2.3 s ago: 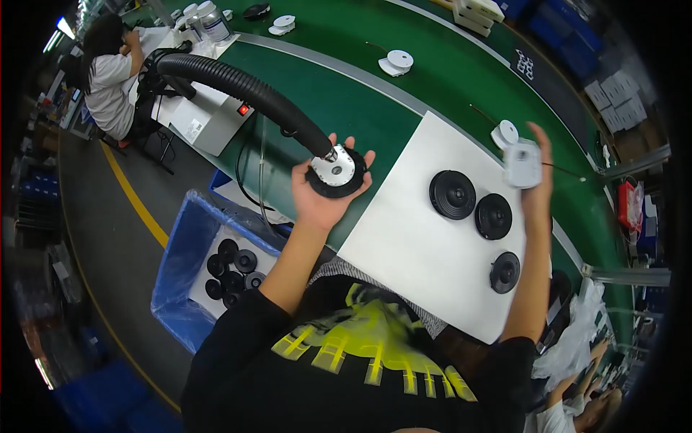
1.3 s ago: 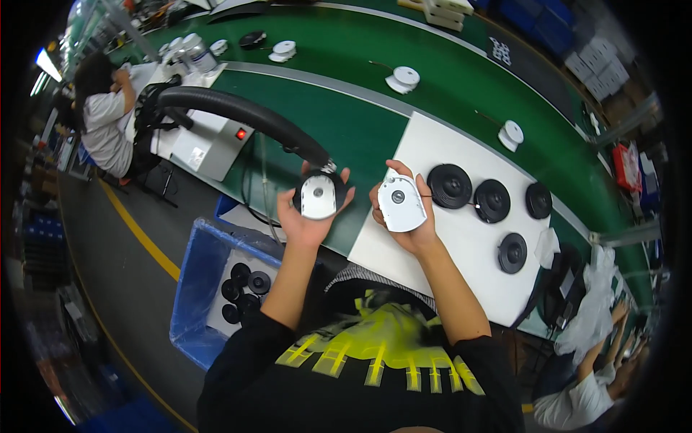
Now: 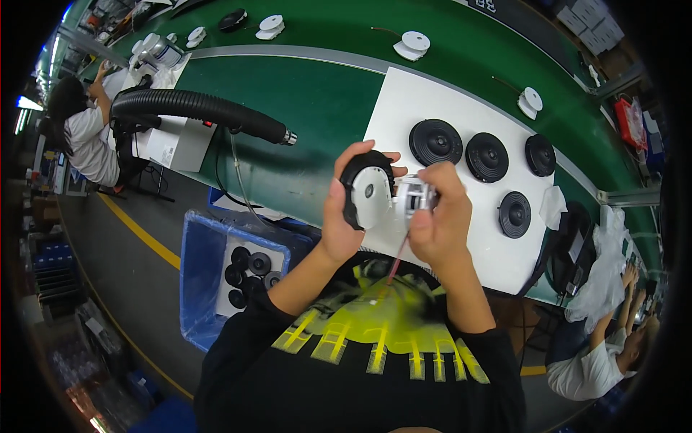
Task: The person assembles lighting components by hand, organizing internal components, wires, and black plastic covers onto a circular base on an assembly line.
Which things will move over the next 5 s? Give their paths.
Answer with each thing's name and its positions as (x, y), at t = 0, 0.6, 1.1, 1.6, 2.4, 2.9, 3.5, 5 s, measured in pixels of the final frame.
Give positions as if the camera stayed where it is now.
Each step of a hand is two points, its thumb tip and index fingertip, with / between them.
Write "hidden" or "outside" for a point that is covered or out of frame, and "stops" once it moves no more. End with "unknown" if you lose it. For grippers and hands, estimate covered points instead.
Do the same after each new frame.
black round cover with white plate: (367, 191) (393, 202) (433, 227) (501, 100) (562, 117) stops
white housing with red wire: (414, 198) (409, 208) (448, 230) (510, 112) (569, 119) stops
black round cover with white plate: (436, 144) (436, 144) (436, 144) (436, 144) (427, 154) (424, 152) (307, 147) (275, 177)
white housing with red wire: (530, 102) (530, 102) (530, 102) (530, 102) (575, 129) (520, 131) (512, 130) (512, 130)
white housing with red wire: (412, 44) (412, 44) (412, 44) (412, 44) (412, 44) (412, 44) (455, 69) (307, 152)
left hand: (327, 174)/(370, 141) (378, 214)/(402, 161) (419, 261)/(425, 178) (470, 98)/(470, 87) (429, 175)/(441, 144) (437, 177)/(445, 139) (267, 134)/(304, 108) (242, 170)/(270, 146)
right hand: (421, 206)/(427, 170) (394, 222)/(411, 185) (426, 255)/(420, 185) (491, 105)/(503, 76) (565, 124)/(575, 112) (504, 125)/(504, 97) (470, 53)/(460, 49) (333, 123)/(313, 128)

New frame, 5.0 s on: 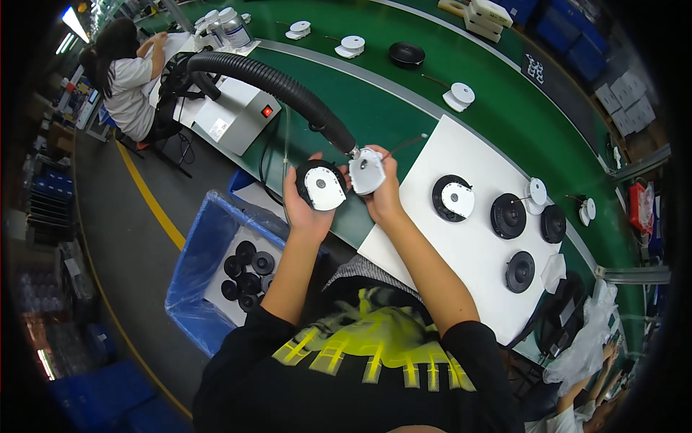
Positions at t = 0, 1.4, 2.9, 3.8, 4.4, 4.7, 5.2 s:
black round cover with white plate: (320, 185) (474, 247) hidden (576, 196) stops
black round cover with white plate: (453, 198) (453, 198) (442, 198) (321, 209) (336, 177) (369, 179) (418, 226)
white housing with red wire: (367, 171) (464, 246) hidden (582, 198) stops
white housing with red wire: (460, 96) (460, 96) (460, 96) (371, 165) (406, 190) (460, 232) (495, 247)
left hand: (290, 169)/(322, 155) (443, 244)/(461, 207) (437, 193)/(434, 175) (291, 192)/(320, 177) (307, 159)/(336, 145) (337, 154)/(370, 141) (380, 189)/(432, 182)
right hand: (384, 152)/(363, 150) (444, 258)/(463, 223) (535, 137)/(545, 129) (392, 144)/(369, 139) (422, 167)/(393, 157) (482, 202)/(457, 187) (517, 240)/(502, 213)

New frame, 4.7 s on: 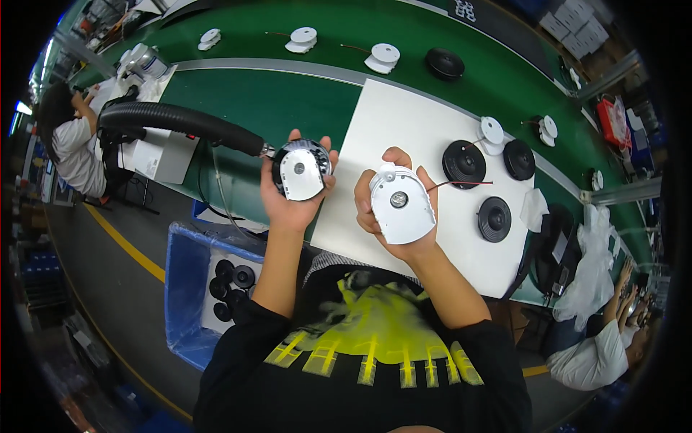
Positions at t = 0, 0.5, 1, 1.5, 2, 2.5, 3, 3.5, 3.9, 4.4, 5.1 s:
black round cover with white plate: (301, 170) (355, 208) (401, 220) (426, 225) (462, 228) (465, 213) (462, 220) (462, 219) (466, 235) (559, 168) (570, 139)
white housing with red wire: (401, 202) (447, 210) (429, 230) (450, 234) (488, 240) (492, 220) (483, 229) (479, 230) (476, 241) (581, 179) (577, 144)
black round cover with white plate: (444, 63) (444, 63) (444, 63) (444, 63) (444, 63) (444, 63) (444, 63) (444, 63) (444, 63) (444, 63) (546, 127)
left hand: (264, 154)/(293, 131) (303, 180)/(358, 157) (375, 221)/(399, 176) (406, 229)/(422, 180) (447, 241)/(446, 188) (456, 226)/(452, 170) (443, 224)/(454, 179) (445, 227)/(455, 181) (454, 248)/(457, 194) (525, 161)/(516, 128) (538, 141)/(552, 121)
right hand: (422, 163)/(387, 154) (473, 195)/(451, 168) (398, 235)/(413, 197) (415, 246)/(427, 207) (448, 257)/(452, 196) (442, 239)/(459, 199) (443, 238)/(462, 205) (443, 242)/(460, 209) (457, 257)/(463, 205) (511, 176)/(529, 140) (566, 140)/(574, 133)

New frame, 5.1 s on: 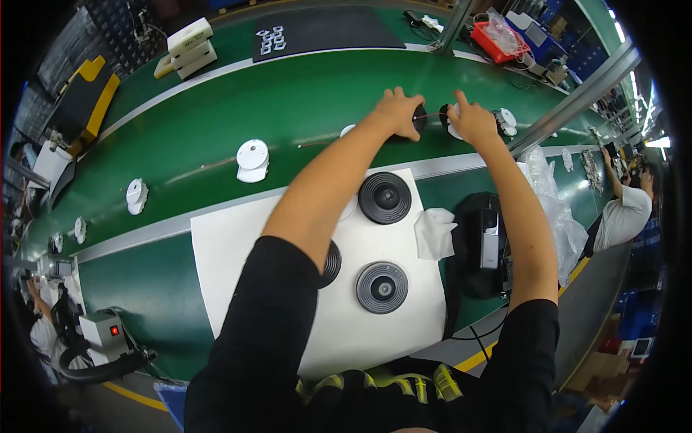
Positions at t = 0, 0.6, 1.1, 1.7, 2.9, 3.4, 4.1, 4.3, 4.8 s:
black round cover with white plate: (447, 118) (508, 139) stops
white housing with red wire: (456, 121) (509, 138) stops
white housing with red wire: (347, 131) (375, 144) (271, 226) (183, 344) (182, 359) (231, 415) (246, 390) (258, 394) (257, 376)
black round cover with white plate: (413, 119) (254, 295) (180, 329) (186, 390) (171, 355) (203, 375) (227, 399) (243, 396) (241, 370)
left hand: (413, 137)/(421, 101) (269, 315)/(253, 271) (159, 334)/(161, 313) (168, 393)/(162, 369) (154, 346)/(159, 323) (179, 345)/(198, 312) (237, 390)/(239, 328) (251, 404)/(254, 332) (241, 328)/(250, 269)
right hand: (449, 109)/(456, 93) (355, 122)/(369, 107) (299, 155)/(280, 143) (189, 302)/(175, 309) (193, 305)/(178, 315) (290, 323)/(256, 323) (262, 379)/(251, 351) (272, 396)/(244, 359) (267, 336)/(250, 286)

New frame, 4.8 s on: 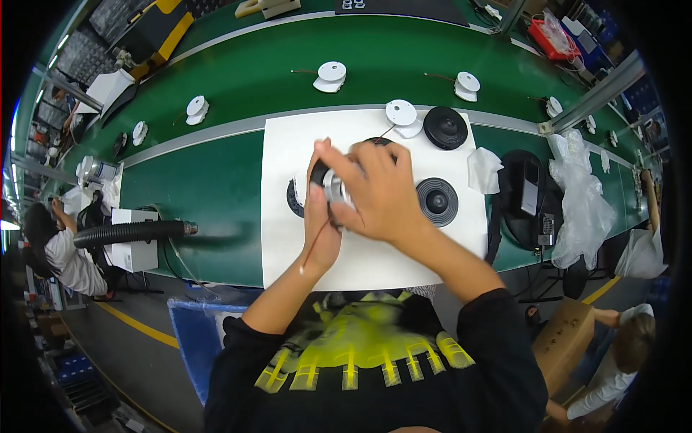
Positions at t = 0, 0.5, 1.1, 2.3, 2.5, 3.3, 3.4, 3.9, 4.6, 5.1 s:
white housing with red wire: (337, 188) (407, 58) (430, 79) stops
black round cover with white plate: (322, 182) (399, 61) (423, 82) stops
white housing with red wire: (466, 86) (466, 86) (487, 116) (494, 143) stops
white housing with red wire: (330, 76) (330, 76) (330, 76) (295, 174) (257, 200) (275, 203) (287, 198) (258, 214) (327, 216) (362, 221)
black round cover with white plate: (377, 145) (384, 163) (371, 202) (216, 242) (210, 276) (204, 234) (208, 221) (203, 261) (244, 241) (292, 242)
left hand: (311, 184)/(326, 147) (403, 183)/(403, 141) (383, 225)/(395, 191) (196, 252)/(195, 220) (197, 297)/(186, 259) (184, 234)/(193, 207) (187, 219)/(198, 193) (184, 260)/(193, 231) (217, 236)/(233, 204) (255, 232)/(292, 189)
right hand: (333, 201)/(332, 146) (395, 64)/(402, 46) (481, 114)/(485, 94) (273, 158)/(251, 160) (240, 190)/(222, 195) (255, 188)/(235, 199) (266, 179)/(243, 189) (239, 197)/(223, 208) (317, 182)/(283, 195) (357, 228)/(353, 189)

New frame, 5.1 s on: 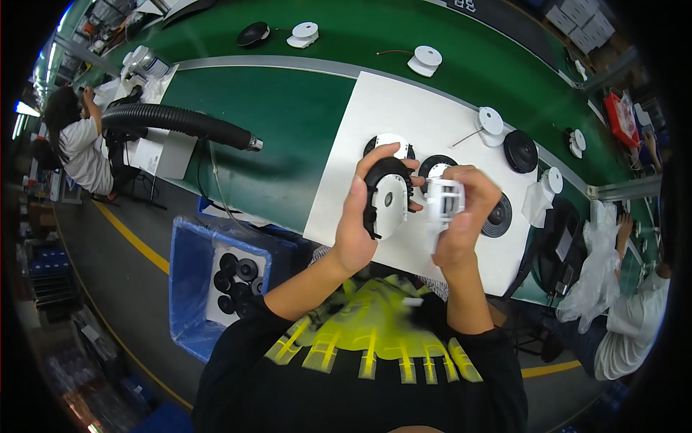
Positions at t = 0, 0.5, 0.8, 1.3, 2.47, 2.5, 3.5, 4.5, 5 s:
black round cover with white plate: (389, 149) (389, 149) (389, 149) (389, 149) (350, 159) (340, 165) (266, 200) (260, 171) (311, 181)
white housing with red wire: (443, 204) (438, 209) (453, 221) (485, 197) (546, 105) stops
black round cover with white plate: (387, 198) (460, 203) (498, 214) (523, 190) hidden hidden (506, 100) stops
white housing with red wire: (425, 61) (425, 61) (425, 61) (425, 61) (480, 99) (481, 99) (327, 146) (369, 175) (396, 188)
left hand: (349, 174)/(395, 146) (414, 207)/(430, 162) (427, 234)/(439, 177) (445, 206)/(438, 151) (350, 168)/(341, 137) (343, 178)/(333, 146) (239, 197)/(253, 171) (231, 165)/(256, 139) (271, 163)/(305, 137)
right hand: (457, 207)/(457, 170) (421, 221)/(440, 187) (434, 238)/(442, 183) (462, 208)/(465, 149) (490, 75)/(494, 59) (484, 77)/(488, 60) (321, 121)/(296, 127) (346, 139)/(312, 134) (388, 167)/(367, 147)

